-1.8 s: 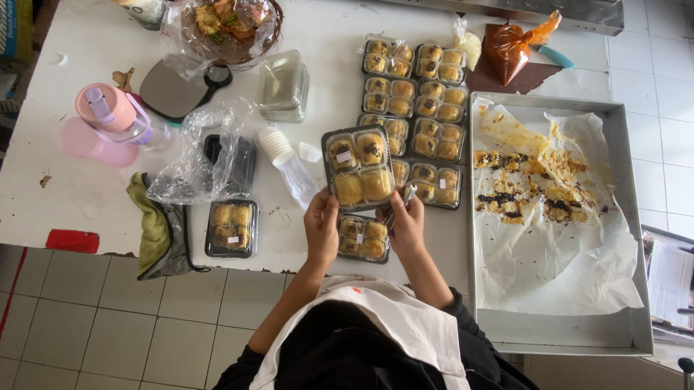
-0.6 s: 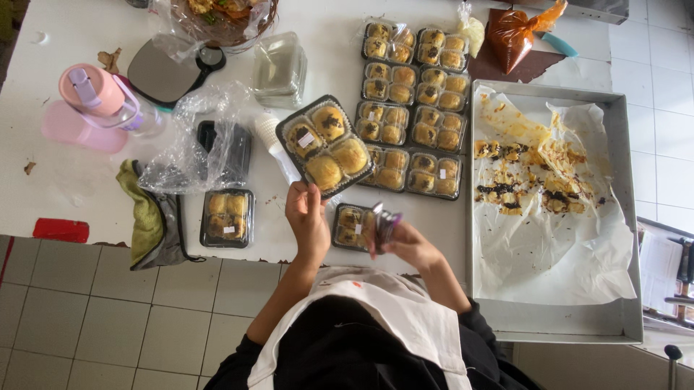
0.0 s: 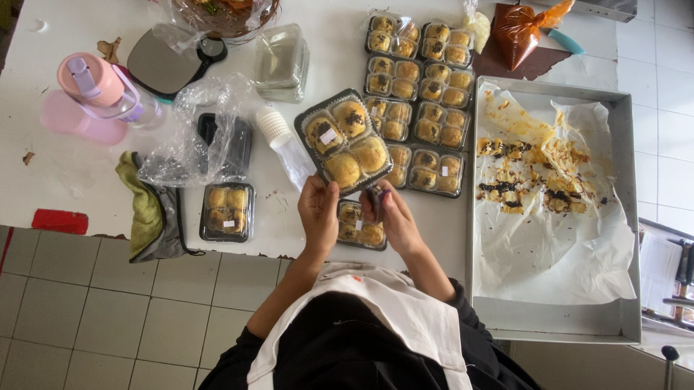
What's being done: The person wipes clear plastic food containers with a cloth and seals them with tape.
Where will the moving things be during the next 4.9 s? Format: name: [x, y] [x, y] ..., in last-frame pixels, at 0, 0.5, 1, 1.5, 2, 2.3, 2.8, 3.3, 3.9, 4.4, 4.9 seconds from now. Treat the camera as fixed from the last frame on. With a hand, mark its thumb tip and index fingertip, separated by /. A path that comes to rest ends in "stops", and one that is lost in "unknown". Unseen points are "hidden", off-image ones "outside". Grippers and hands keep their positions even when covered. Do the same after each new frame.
clear-lidded black pastry container: [344, 143] [357, 152] [385, 157] [384, 160] [388, 163] [391, 163] [392, 163] [384, 160] [394, 163] stops
small purple and metal stapler: [377, 202] [407, 198] [412, 202] [405, 197] [401, 210] stops
left hand: [334, 185]/[332, 191] [336, 187]/[340, 190] [374, 190]/[367, 186] [379, 186]/[377, 191] [388, 189]/[386, 193] [389, 190]/[388, 195] [390, 193]/[391, 194] [384, 189]/[382, 192] [389, 193]/[387, 197] [390, 194]/[390, 194] [391, 192]/[391, 192]
right hand: [391, 191]/[370, 194] [383, 189]/[386, 194] [396, 190]/[398, 190] [401, 190]/[395, 195] [408, 189]/[395, 198] [403, 185]/[393, 195] [407, 184]/[395, 197] [409, 190]/[393, 197] [405, 180]/[393, 195] [409, 184]/[396, 195] [408, 181]/[399, 191]

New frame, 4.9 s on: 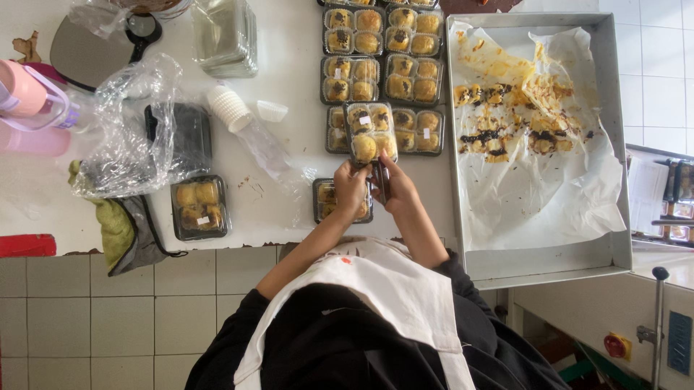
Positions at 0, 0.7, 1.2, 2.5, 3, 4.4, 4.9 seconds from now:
clear-lidded black pastry container: [371, 133] [369, 131] [360, 139] [365, 130] [370, 127] [376, 131] [409, 144]
small purple and metal stapler: [382, 181] [377, 181] [413, 157] [399, 175] [386, 181] [384, 178] [444, 181]
left hand: [368, 165]/[368, 165] [367, 164]/[366, 164] [325, 154]/[328, 153] [345, 157]/[349, 161] [363, 155]/[361, 158] [369, 163]/[371, 165] [370, 167]/[378, 162]
right hand: [385, 152]/[377, 163] [381, 154]/[372, 163] [420, 129]/[410, 135] [396, 154]/[387, 153] [400, 158]/[382, 169] [390, 154]/[382, 163] [464, 164]/[443, 157]

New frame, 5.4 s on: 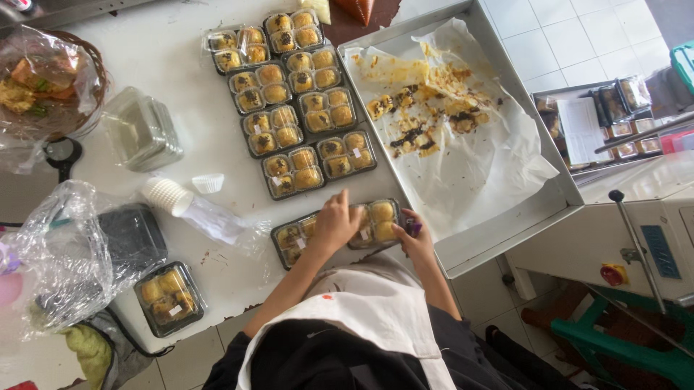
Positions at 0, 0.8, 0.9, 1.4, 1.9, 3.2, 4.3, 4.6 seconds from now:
clear-lidded black pastry container: [347, 155] [347, 155] [347, 155] [356, 153] [339, 153] [313, 191] [305, 221] [304, 225]
small purple and metal stapler: [413, 227] [371, 163] [371, 166] [388, 167] [387, 163] [364, 149] [357, 177] [357, 187]
left hand: [364, 213]/[349, 190] [346, 185]/[325, 129] [345, 187]/[326, 128] [354, 164]/[328, 125] [299, 142]/[303, 133] [257, 184]/[287, 180] [262, 187]/[289, 204] [256, 187]/[287, 199]
right hand: [393, 227]/[402, 212] [361, 161]/[369, 167] [360, 161]/[370, 166] [369, 166]/[373, 167] [359, 163]/[372, 157] [348, 147]/[344, 150] [341, 192]/[331, 191] [339, 201]/[342, 205]

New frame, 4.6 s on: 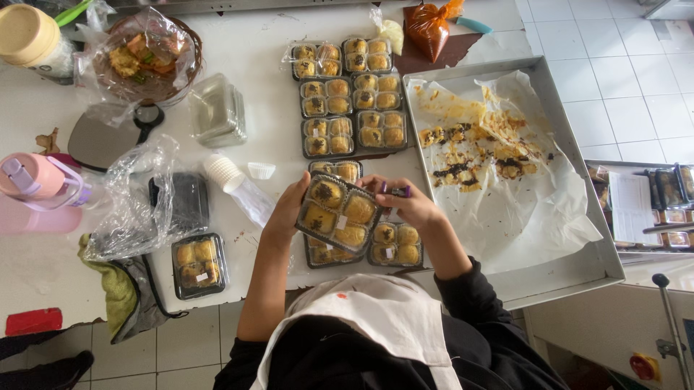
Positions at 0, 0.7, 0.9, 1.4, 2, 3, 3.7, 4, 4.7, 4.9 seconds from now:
clear-lidded black pastry container: [338, 212] [342, 217] [350, 227] [346, 223] [342, 211] [346, 181] [317, 162] [318, 161] [296, 162] [299, 166]
small purple and metal stapler: [395, 191] [379, 181] [351, 176] [360, 181] [382, 177] [383, 195] [354, 203] [355, 212] [360, 265] [414, 287]
left hand: [303, 173]/[327, 192] [313, 181]/[331, 197] [325, 188]/[343, 195] [314, 186]/[337, 199] [303, 183]/[326, 192] [303, 188]/[317, 181] [285, 191]/[293, 186] [290, 192]/[300, 188] [272, 194]/[275, 190] [272, 195]/[275, 191]
right hand: [375, 200]/[376, 204] [359, 188]/[358, 185] [338, 189]/[334, 179] [342, 198]/[337, 188] [360, 178]/[356, 168] [388, 163]/[375, 172] [334, 203]/[337, 203] [341, 199]/[342, 200] [348, 274]/[352, 265] [401, 290]/[413, 293]

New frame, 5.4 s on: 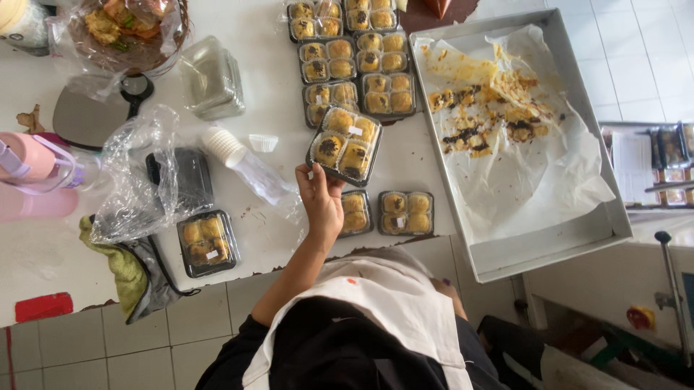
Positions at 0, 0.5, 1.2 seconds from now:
clear-lidded black pastry container: [344, 145] [356, 188] [357, 224]
small purple and metal stapler: [446, 283] [406, 276] hidden
left hand: [314, 168]/[317, 165] [329, 193]/[329, 193] [337, 225]/[337, 226]
right hand: [424, 290]/[430, 293] [380, 265]/[392, 263] [358, 272]/[359, 261]

